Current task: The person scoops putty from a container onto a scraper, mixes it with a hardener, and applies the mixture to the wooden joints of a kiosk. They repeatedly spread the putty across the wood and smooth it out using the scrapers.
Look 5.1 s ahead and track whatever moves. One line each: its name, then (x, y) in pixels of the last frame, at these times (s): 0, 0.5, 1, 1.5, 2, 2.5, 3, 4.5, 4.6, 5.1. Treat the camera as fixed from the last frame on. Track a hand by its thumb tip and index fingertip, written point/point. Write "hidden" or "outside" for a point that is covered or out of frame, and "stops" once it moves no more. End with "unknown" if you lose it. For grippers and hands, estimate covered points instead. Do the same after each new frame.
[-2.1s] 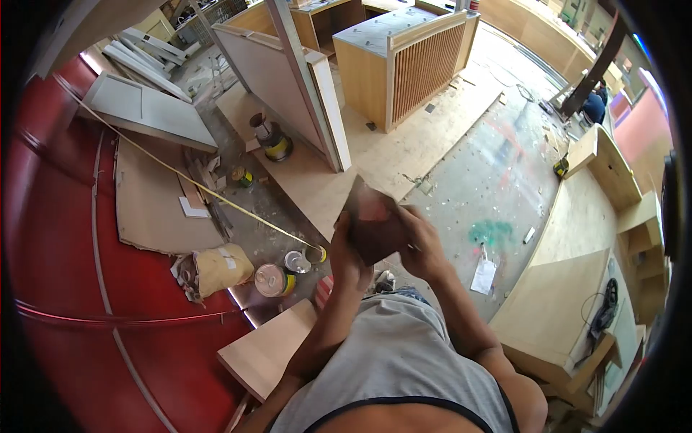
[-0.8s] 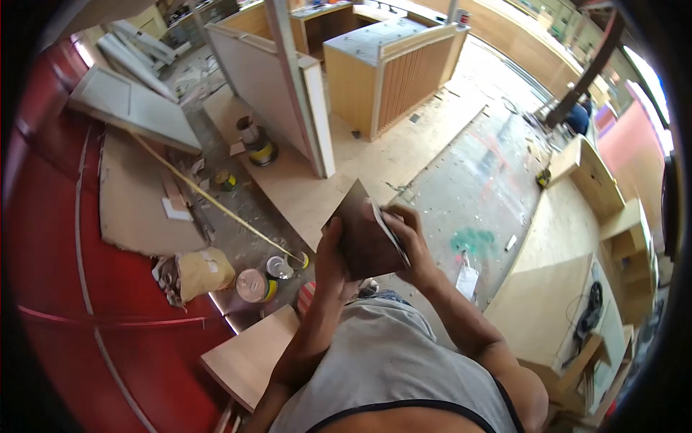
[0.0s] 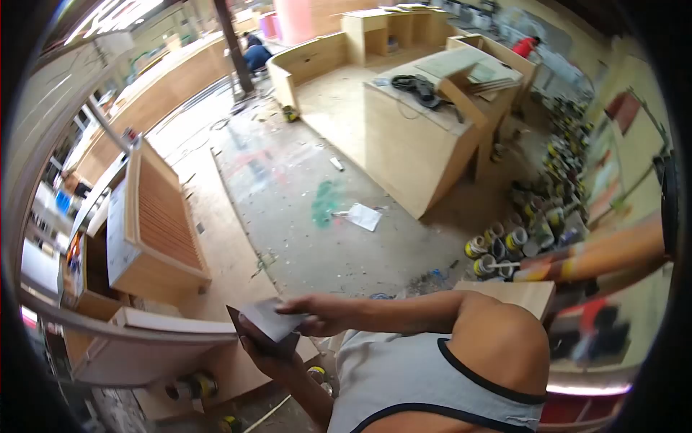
wide metal putty scraper: (263, 338) (261, 320) (208, 337) (266, 402) hidden hidden hidden hidden outside hidden
dark metal putty scraper: (272, 317) (296, 267) (218, 304) (173, 344) hidden hidden hidden hidden hidden hidden
left hand: (248, 334)/(250, 315) (236, 332)/(241, 310) (218, 349)/(200, 343) (272, 416)/(262, 413) unknown
right hand: (282, 293)/(285, 306) (302, 274)/(303, 282) (220, 295)/(220, 303) (166, 337)/(161, 340) unknown

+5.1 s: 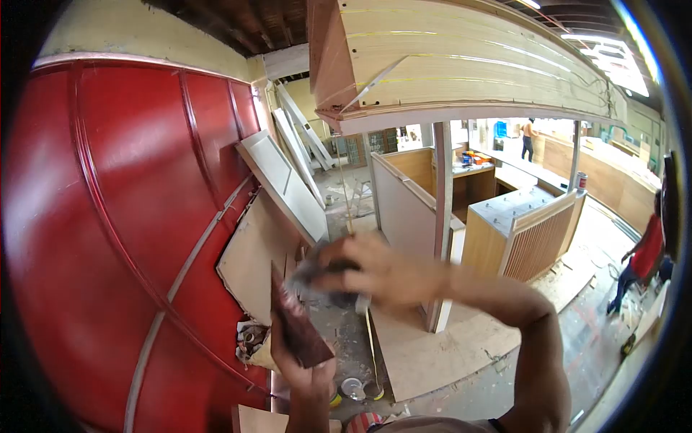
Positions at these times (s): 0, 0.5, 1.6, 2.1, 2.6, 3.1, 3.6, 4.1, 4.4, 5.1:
wide metal putty scraper: (299, 323) (307, 353) (301, 331) (310, 329) (294, 328) (291, 342) (351, 337) (417, 311) (461, 343) (470, 314)
dark metal putty scraper: (322, 279) hidden hidden (327, 23) (403, 60) (380, 188) (353, 303) (458, 315) (535, 287) (533, 334)
left hand: (270, 321)/(287, 297) (276, 348)/(287, 331) (268, 327)/(280, 307) (285, 324)/(295, 308) (263, 338)/(280, 313) (267, 340)/(276, 325) (322, 323)/(340, 309) (407, 324)/(404, 320) (454, 333)/(455, 331) (457, 311)/(470, 306)
right hand: (365, 279)/(323, 276) outside outside (321, 53)/(313, 70) (416, 66)/(407, 54) (334, 9)/outside (391, 322)/(360, 312) (467, 312)/(463, 314) (537, 295)/(531, 294) (539, 338)/(536, 336)

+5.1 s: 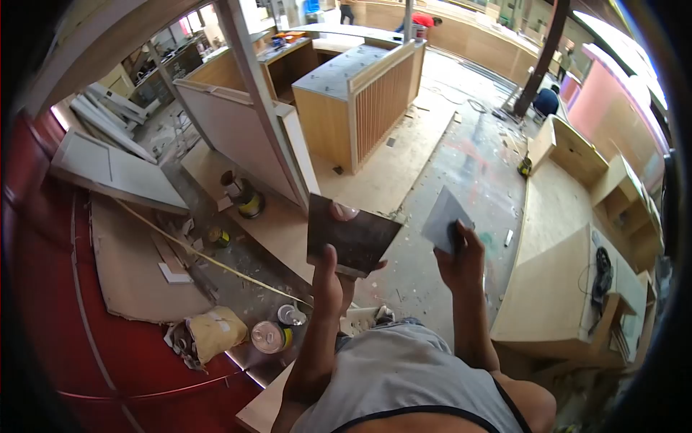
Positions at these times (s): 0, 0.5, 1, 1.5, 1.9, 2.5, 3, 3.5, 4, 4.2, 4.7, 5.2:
wide metal putty scraper: (349, 235) (307, 276) (281, 279) (279, 294) (273, 320) (260, 328) (270, 324) (271, 321) (266, 325) (270, 327) (231, 326) (155, 385)
dark metal putty scraper: (447, 221) (378, 251) (347, 197) hidden hidden hidden hidden hidden hidden hidden hidden (74, 105)
left hand: (329, 244)/(342, 222) (309, 281)/(309, 260) (292, 285)/(289, 273) (289, 308)/(272, 292) (281, 334)/(272, 325) (272, 343)/(261, 334) (280, 340)/(270, 333) (280, 338)/(273, 331) (278, 338)/(272, 330) (277, 340)/(272, 333) (224, 348)/(214, 324) (129, 397)/(101, 333)
right hand: (458, 223)/(453, 222) (393, 239)/(374, 237) (360, 182)/(343, 181) unknown

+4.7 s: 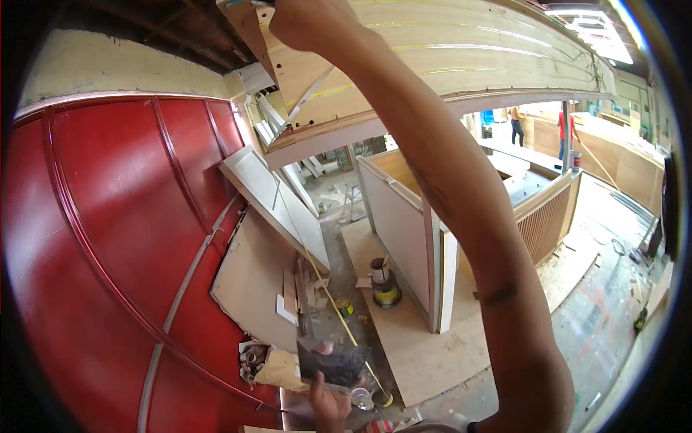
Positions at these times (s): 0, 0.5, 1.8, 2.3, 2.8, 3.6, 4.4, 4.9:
wide metal putty scraper: (331, 363) (279, 351) (275, 342) (294, 314) (313, 287) (289, 337) (311, 326) (342, 318)
dark metal putty scraper: (263, 3) (336, 211) (370, 70) (361, 192) (347, 330) hidden hidden hidden
left hand: (315, 371)/(320, 355) (256, 345)/(268, 309) (246, 338)/(250, 302) unknown
right hand: (275, 13)/outside (374, 210)/(331, 204) (396, 92)/(349, 78) unknown

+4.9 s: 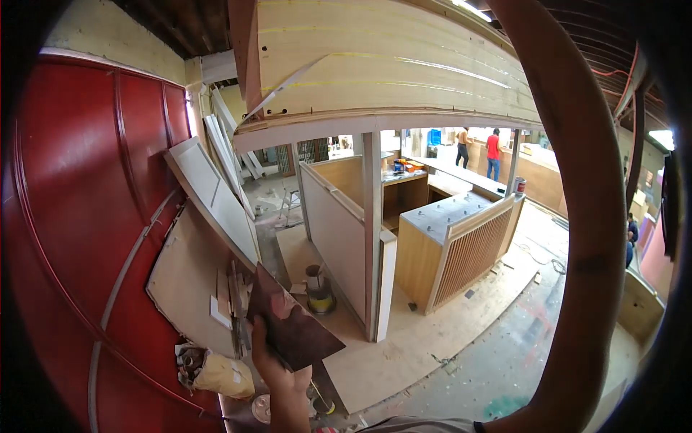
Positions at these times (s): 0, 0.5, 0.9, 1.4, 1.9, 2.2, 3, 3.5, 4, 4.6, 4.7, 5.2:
wide metal putty scraper: (302, 318) (330, 309) (350, 302) (419, 324) (414, 312) (430, 297) (342, 344) (319, 361) (318, 362) (327, 359) (336, 346) (327, 228)
dark metal putty scraper: hidden hidden (452, 275) (450, 278) (467, 296) (452, 305) hidden hidden hidden hidden hidden (420, 279)

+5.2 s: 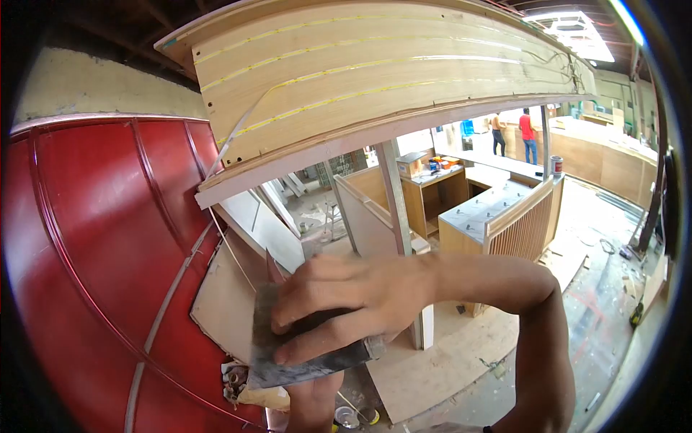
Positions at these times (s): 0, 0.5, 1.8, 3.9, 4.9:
wide metal putty scraper: (275, 271) (282, 341) (282, 346) (318, 296) (393, 350)
dark metal putty scraper: (305, 341) hidden hidden hidden (450, 283)
left hand: (272, 320)/(282, 297) (262, 361)/(258, 324) (247, 362)/(259, 325) (282, 297)/(307, 276) (373, 348)/(384, 350)
right hand: (343, 321)/(284, 328) outside outside outside (463, 294)/(466, 279)

